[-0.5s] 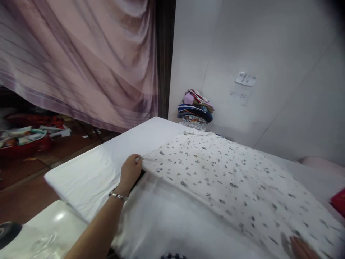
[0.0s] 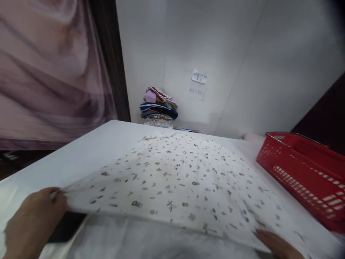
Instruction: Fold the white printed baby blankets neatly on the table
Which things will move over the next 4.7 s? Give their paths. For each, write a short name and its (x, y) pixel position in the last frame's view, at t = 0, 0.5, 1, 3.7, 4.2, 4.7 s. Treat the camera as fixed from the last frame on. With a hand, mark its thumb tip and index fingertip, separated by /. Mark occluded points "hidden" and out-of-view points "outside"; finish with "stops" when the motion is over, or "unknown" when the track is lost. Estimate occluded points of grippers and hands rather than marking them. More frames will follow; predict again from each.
white printed baby blanket: (190, 173) (181, 178) (181, 179) (178, 173) stops

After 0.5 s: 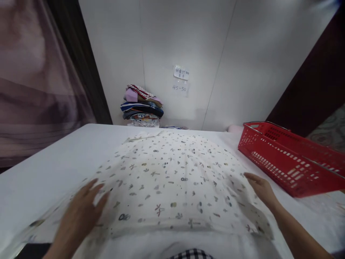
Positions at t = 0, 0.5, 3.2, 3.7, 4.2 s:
right hand: (247, 179)/(243, 175) (229, 155)/(229, 155) (219, 151)/(216, 151) (216, 144)/(219, 139) (209, 159)/(206, 155)

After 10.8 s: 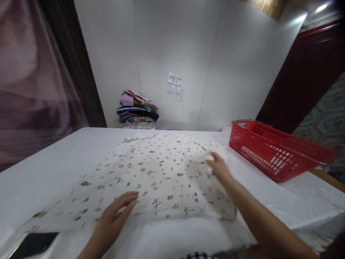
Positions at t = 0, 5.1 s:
white printed baby blanket: (156, 173) (174, 168)
left hand: (135, 203)/(136, 198) (228, 188)/(232, 186)
right hand: (208, 163)/(208, 156) (218, 127)/(218, 127)

